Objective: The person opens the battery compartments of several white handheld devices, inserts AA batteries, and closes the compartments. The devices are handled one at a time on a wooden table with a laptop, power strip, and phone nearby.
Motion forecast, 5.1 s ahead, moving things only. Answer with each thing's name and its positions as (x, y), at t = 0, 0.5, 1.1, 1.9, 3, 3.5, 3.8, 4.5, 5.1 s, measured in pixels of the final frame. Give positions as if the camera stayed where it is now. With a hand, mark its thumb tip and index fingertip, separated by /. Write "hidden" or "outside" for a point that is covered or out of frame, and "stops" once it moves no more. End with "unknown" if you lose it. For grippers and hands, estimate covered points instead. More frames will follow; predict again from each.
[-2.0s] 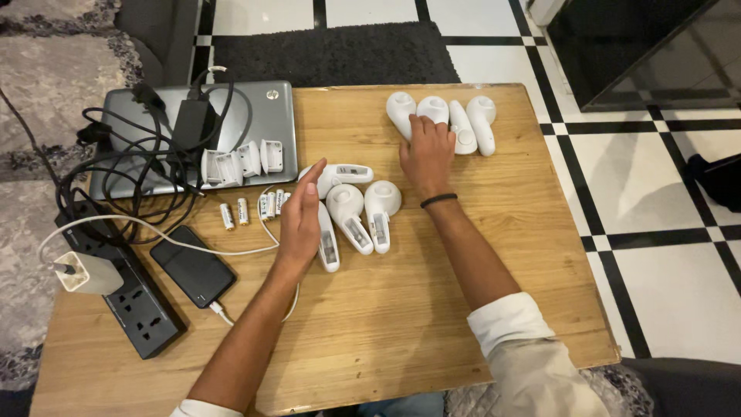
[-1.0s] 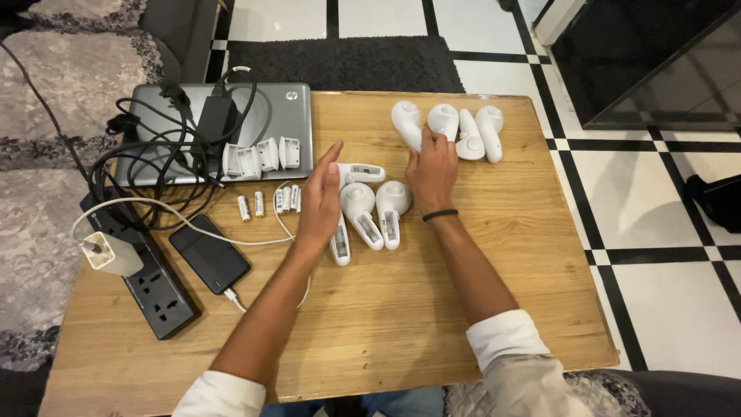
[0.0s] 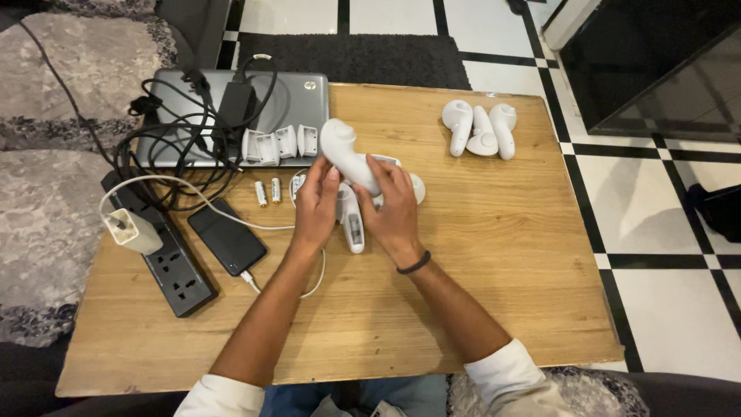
white handheld controller: (346, 155) (327, 175) (325, 175) (329, 180) (327, 178) (328, 178) (331, 182) (332, 179) (337, 184)
left hand: (334, 171)/(334, 151) (332, 194)/(323, 166) (330, 197)/(319, 162) (332, 201)/(321, 167) (328, 197)/(321, 166) (329, 197)/(322, 166) (333, 200)/(324, 169) (337, 201)/(326, 169) (339, 201)/(326, 166)
right hand: (355, 187)/(368, 155) (339, 211)/(353, 183) (348, 211)/(355, 185) (352, 210)/(349, 185) (350, 210)/(350, 185) (352, 211)/(350, 187) (355, 209)/(351, 186) (354, 209)/(350, 187) (341, 214)/(350, 197)

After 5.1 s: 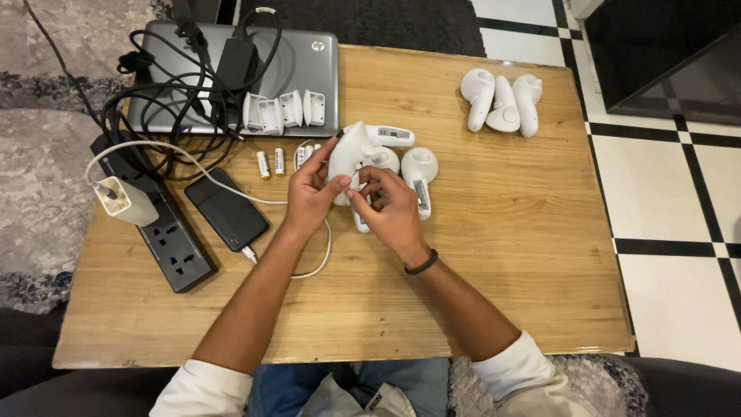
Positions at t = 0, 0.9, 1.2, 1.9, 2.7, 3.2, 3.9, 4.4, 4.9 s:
white handheld controller: (346, 160) (333, 151) (333, 150) (358, 170) (371, 175) (377, 179) (441, 173) stops
white battery holder: (355, 181) (366, 173) (372, 168) (392, 160) (403, 174) (412, 169) (474, 166) (476, 170) (471, 173)
left hand: (348, 179)/(334, 139) (335, 166)/(323, 131) (329, 162)/(325, 132) (344, 169)/(354, 154) (356, 174)/(366, 163) (363, 184)/(375, 167) (382, 165)/(389, 141) (382, 160)/(392, 137) (375, 163)/(386, 140)
right hand: (350, 193)/(360, 175) (369, 184)/(378, 167) (375, 177)/(382, 161) (398, 161)/(394, 145) (378, 173)/(388, 135) (386, 174)/(383, 155) (449, 167)/(454, 140) (451, 170)/(460, 147) (446, 170)/(462, 146)

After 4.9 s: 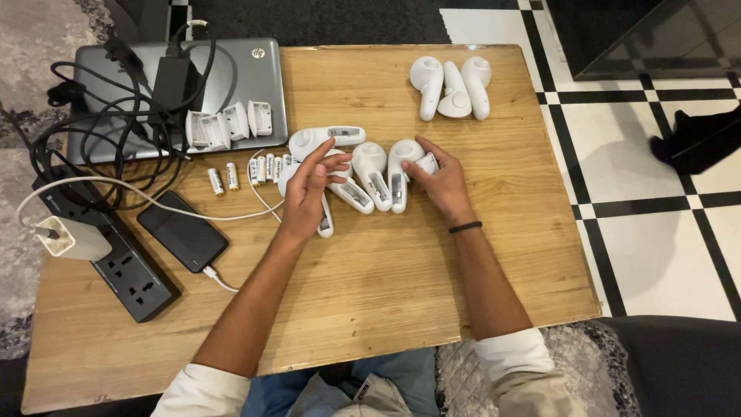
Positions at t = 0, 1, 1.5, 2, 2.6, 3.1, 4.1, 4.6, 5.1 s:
white battery holder: (427, 164) (419, 166) (337, 180) (317, 186) (318, 181) (316, 185) stops
left hand: (321, 167)/(333, 141) (319, 167)/(329, 140) (316, 177)/(323, 152) (299, 179)/(301, 153) (320, 192)/(317, 165) (308, 186)/(311, 163) (304, 182)/(312, 154) stops
right hand: (402, 164)/(416, 138) (395, 164)/(406, 140) (330, 183)/(330, 143) (325, 179)/(308, 150) (328, 185)/(325, 151) (326, 205)/(320, 154) (317, 212)/(324, 162) stops

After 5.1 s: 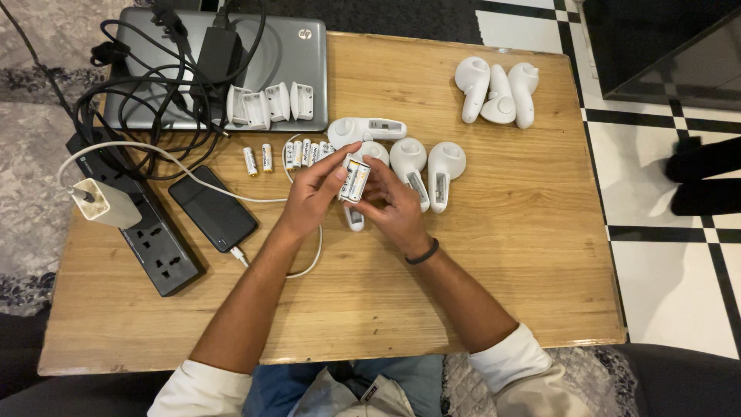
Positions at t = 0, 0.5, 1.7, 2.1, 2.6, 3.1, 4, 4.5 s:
left hand: (344, 171)/(356, 148) (342, 167)/(348, 146) (352, 175)/(348, 151) (354, 178)/(352, 155) (352, 177)/(350, 153) (355, 178)/(355, 155) (354, 174)/(351, 149) (359, 184)/(356, 156)
right hand: (347, 206)/(364, 157) (347, 201)/(366, 145) (351, 197)/(368, 164) (351, 202)/(368, 165) (351, 202)/(367, 163) (356, 202)/(369, 167) (355, 197)/(372, 181) (374, 174)/(360, 167)

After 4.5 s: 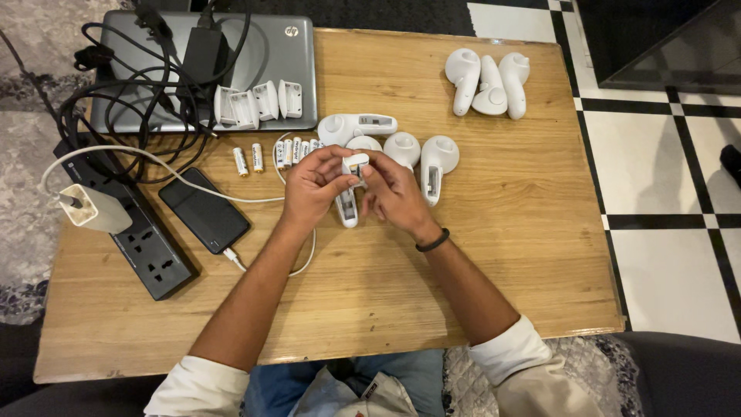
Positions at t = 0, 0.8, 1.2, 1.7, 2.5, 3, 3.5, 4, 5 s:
white battery holder: (355, 166) (368, 174) (370, 175) (373, 178) (349, 162) (344, 163) (341, 167) (348, 173) (348, 168)
left hand: (352, 180)/(349, 152) (363, 187)/(362, 167) (366, 188)/(365, 168) (369, 190)/(369, 174) (344, 164)/(339, 142) (340, 161)/(337, 138) (342, 162)/(338, 140) (348, 168)/(348, 146) (343, 161)/(343, 147)
right hand: (366, 169)/(353, 163) (372, 169)/(354, 159) (381, 172)/(355, 160) (383, 171)/(357, 161) (353, 182)/(358, 147) (356, 187)/(359, 150) (351, 187)/(355, 149) (355, 195)/(359, 152) (355, 195)/(356, 150)

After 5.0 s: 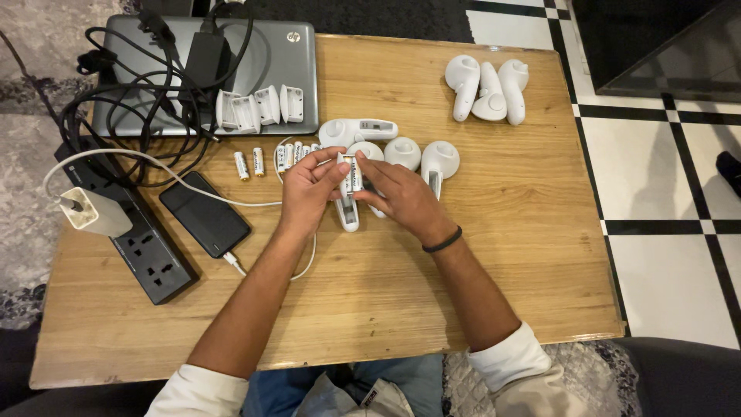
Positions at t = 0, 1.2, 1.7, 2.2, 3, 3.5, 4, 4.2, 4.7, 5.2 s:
white battery holder: (348, 173) (350, 176) (346, 174) (300, 153) (245, 145) (249, 147) (291, 155) (324, 169) (348, 179) (352, 183)
white AA battery: (355, 175) (360, 177) (360, 178) (342, 165) hidden hidden hidden (248, 163) stops
left hand: (343, 166)/(343, 151) (348, 172)/(345, 154) (348, 171)/(344, 153) (297, 146)/(291, 131) (229, 131)/(225, 118) (233, 131)/(231, 119) (279, 140)/(280, 129) (314, 157)/(319, 143) (343, 176)/(344, 154) (349, 185)/(349, 157)
right hand: (355, 199)/(356, 155) (356, 193)/(359, 155) (357, 191)/(356, 157) (342, 176)/(341, 144) (268, 166)/(276, 160) (264, 172)/(272, 158) (311, 180)/(318, 161) (333, 187)/(341, 163) (349, 204)/(364, 169) (349, 206)/(361, 172)

